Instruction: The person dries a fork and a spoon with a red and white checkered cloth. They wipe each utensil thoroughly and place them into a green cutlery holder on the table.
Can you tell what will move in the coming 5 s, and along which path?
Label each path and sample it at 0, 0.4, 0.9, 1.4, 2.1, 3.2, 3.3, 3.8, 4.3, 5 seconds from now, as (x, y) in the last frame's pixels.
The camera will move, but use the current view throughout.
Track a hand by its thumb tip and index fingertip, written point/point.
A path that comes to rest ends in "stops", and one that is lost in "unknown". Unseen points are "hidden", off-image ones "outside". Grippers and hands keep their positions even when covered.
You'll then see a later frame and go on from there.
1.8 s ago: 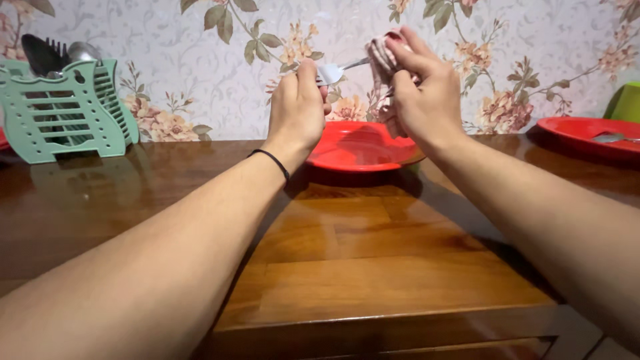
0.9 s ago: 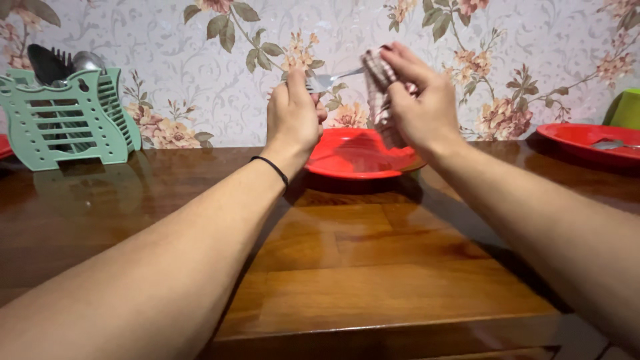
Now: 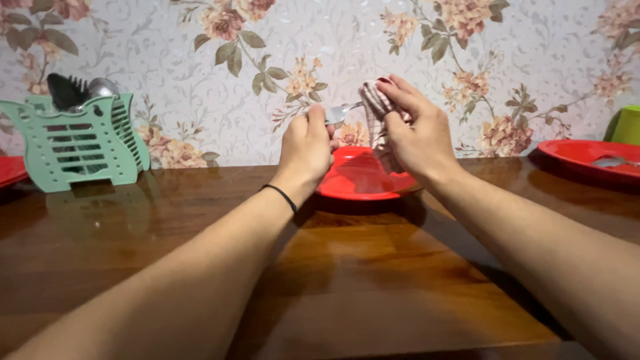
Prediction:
metal fork: (356, 105) (344, 111) (238, 65) (319, 73) (387, 103) hidden hidden (340, 192) stops
red and white checkered cloth: (379, 118) (369, 120) (323, 200) (324, 229) stops
left hand: (319, 103)/(333, 133) (315, 104)/(334, 131) (223, 93)/(245, 108) (298, 90)/(306, 94) (338, 124)/(338, 124) (340, 191)/(328, 183) (339, 190)/(327, 186) (349, 186)/(331, 181) (175, 126)/(163, 129) (52, 96)/(42, 80)
right hand: (391, 116)/(374, 84) (389, 123)/(367, 91) (332, 188)/(303, 179) (381, 95)/(361, 104) (399, 81)/(383, 84) (359, 185)/(349, 187) (359, 185)/(349, 184) (369, 170)/(364, 176) (355, 130)/(341, 123) (83, 78)/(81, 57)

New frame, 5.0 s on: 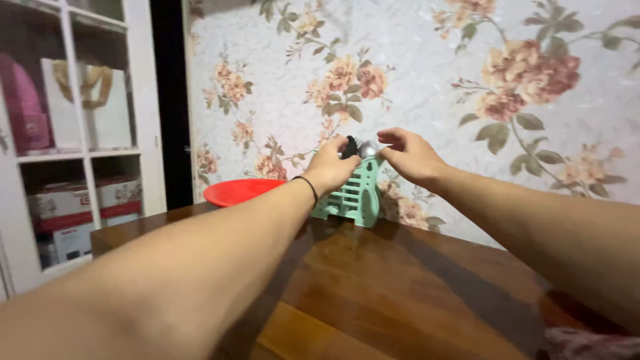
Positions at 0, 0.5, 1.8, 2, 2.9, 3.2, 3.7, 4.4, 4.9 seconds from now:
red and white checkered cloth: (590, 345) (590, 345) (590, 345) (590, 345) outside outside outside outside outside
metal spoon: hidden hidden (304, 141) (307, 166) (453, 179) (568, 205) outside (630, 191) outside
left hand: (354, 159)/(347, 147) (334, 146)/(322, 131) (279, 144)/(273, 139) (284, 161)/(277, 156) (456, 165)/(464, 175) (571, 203)/(584, 201) outside (623, 206)/(639, 208) outside
right hand: (380, 149)/(378, 133) (349, 148)/(347, 137) (344, 171)/(344, 136) (341, 166)/(341, 150) (550, 338)/(550, 314) outside outside outside outside

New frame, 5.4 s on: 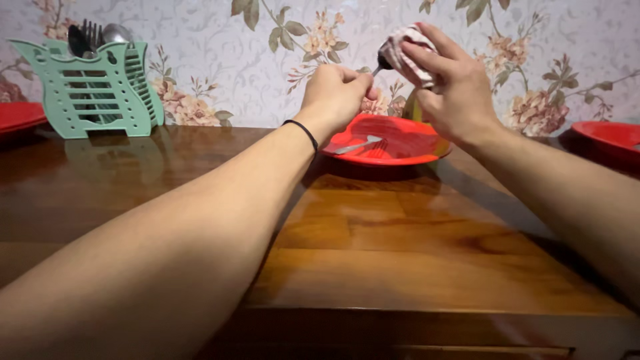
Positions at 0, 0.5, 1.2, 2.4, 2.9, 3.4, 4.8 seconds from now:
red and white checkered cloth: (410, 55) (403, 73) (412, 67) (387, 77) (405, 72) (407, 76) (401, 67)
metal spoon: (376, 71) (382, 84) (386, 81) (353, 84) (364, 70) (371, 70) (369, 75)
left hand: (368, 78)/(370, 99) (375, 87)/(380, 104) (379, 83)/(382, 106) (340, 87)/(357, 96) (320, 45)/(344, 60) (355, 48)/(375, 81) (334, 54)/(371, 84)
right hand: (420, 89)/(397, 42) (417, 94)/(401, 64) (423, 89)/(406, 57) (394, 83)/(375, 53) (413, 74)/(403, 45) (412, 76)/(405, 45) (412, 98)/(399, 51)

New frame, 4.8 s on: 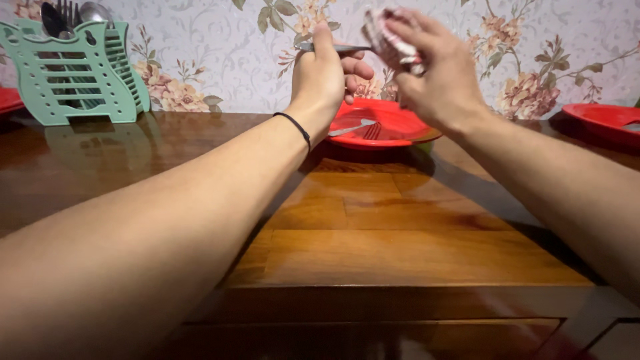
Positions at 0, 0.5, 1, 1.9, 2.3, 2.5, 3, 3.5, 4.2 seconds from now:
red and white checkered cloth: (392, 42) (387, 60) (387, 62) (393, 57) (387, 48) (389, 44) (391, 47) (390, 60) (393, 60)
left hand: (321, 25)/(360, 59) (323, 25)/(361, 61) (329, 33)/(363, 65) (342, 33)/(367, 85) (339, 28)/(364, 73) (338, 22)/(363, 72) (337, 27)/(364, 76) (339, 32)/(363, 75) (341, 29)/(369, 67)
right hand: (404, 72)/(390, 19) (385, 96)/(377, 38) (400, 87)/(378, 45) (406, 79)/(387, 39) (401, 70)/(381, 33) (399, 65)/(378, 24) (395, 72)/(380, 28) (398, 57)/(387, 29) (391, 68)/(379, 24)

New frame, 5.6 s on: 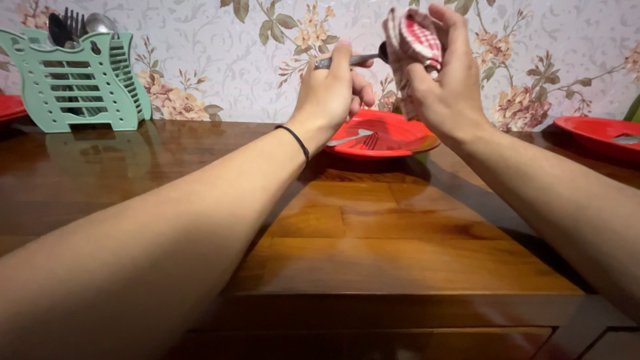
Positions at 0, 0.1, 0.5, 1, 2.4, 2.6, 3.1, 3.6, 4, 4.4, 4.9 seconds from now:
red and white checkered cloth: (412, 52) (406, 53) (390, 64) (383, 65) (388, 63) (440, 33) (381, 69) (460, 48) (440, 62) (407, 56) (378, 66)
metal spoon: (365, 58) (364, 61) (357, 58) (350, 55) (353, 49) (346, 50) (347, 58) (382, 45) (380, 46) (358, 62) (331, 105)
left hand: (343, 40)/(370, 67) (344, 41)/(368, 75) (337, 39)/(364, 75) (329, 34)/(357, 75) (338, 36)/(356, 69) (329, 37)/(352, 63) (339, 42)/(359, 72) (345, 36)/(372, 57) (356, 43)/(375, 59) (353, 60)/(359, 84) (328, 119)/(339, 132)
right hand: (418, 69)/(425, 17) (410, 65)/(410, 20) (388, 81)/(389, 39) (391, 84)/(385, 42) (392, 79)/(382, 40) (444, 58)/(443, 14) (407, 81)/(370, 43) (466, 43)/(461, 32) (447, 20)/(438, 38) (403, 42)/(407, 26) (401, 81)/(370, 23)

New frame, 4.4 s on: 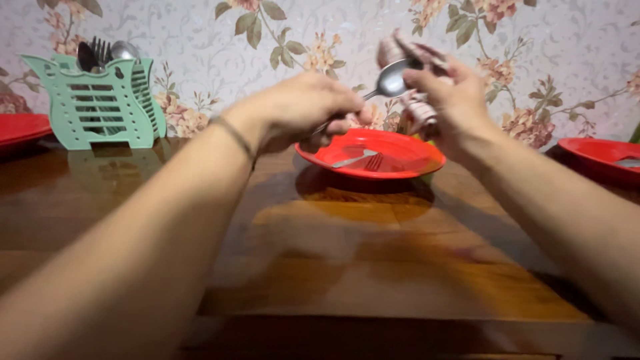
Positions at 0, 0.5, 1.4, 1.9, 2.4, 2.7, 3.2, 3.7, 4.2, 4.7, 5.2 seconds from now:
red and white checkered cloth: (415, 88) (387, 103) (363, 125) (393, 133) (401, 148) (413, 142) (407, 147) (411, 127) (410, 131) (405, 134) (414, 126)
metal spoon: (368, 96) (342, 135) (337, 143) (365, 148) (369, 156) (373, 157) (370, 152) (369, 125) (367, 138) stops
left hand: (363, 95)/(368, 116) (339, 149)/(349, 160) (331, 149)/(341, 163) (364, 155)/(367, 170) (364, 161)/(368, 184) (364, 171)/(367, 193) (361, 160)/(360, 188) (361, 133)/(360, 155) (356, 149)/(352, 171) stops
right hand: (410, 76)/(414, 60) (409, 116)/(379, 65) (385, 152)/(352, 116) (410, 160)/(388, 113) (425, 179)/(391, 135) (428, 161)/(400, 118) (421, 176)/(388, 130) (431, 149)/(390, 106) (428, 157)/(395, 117) (423, 157)/(401, 130) (428, 150)/(399, 113)

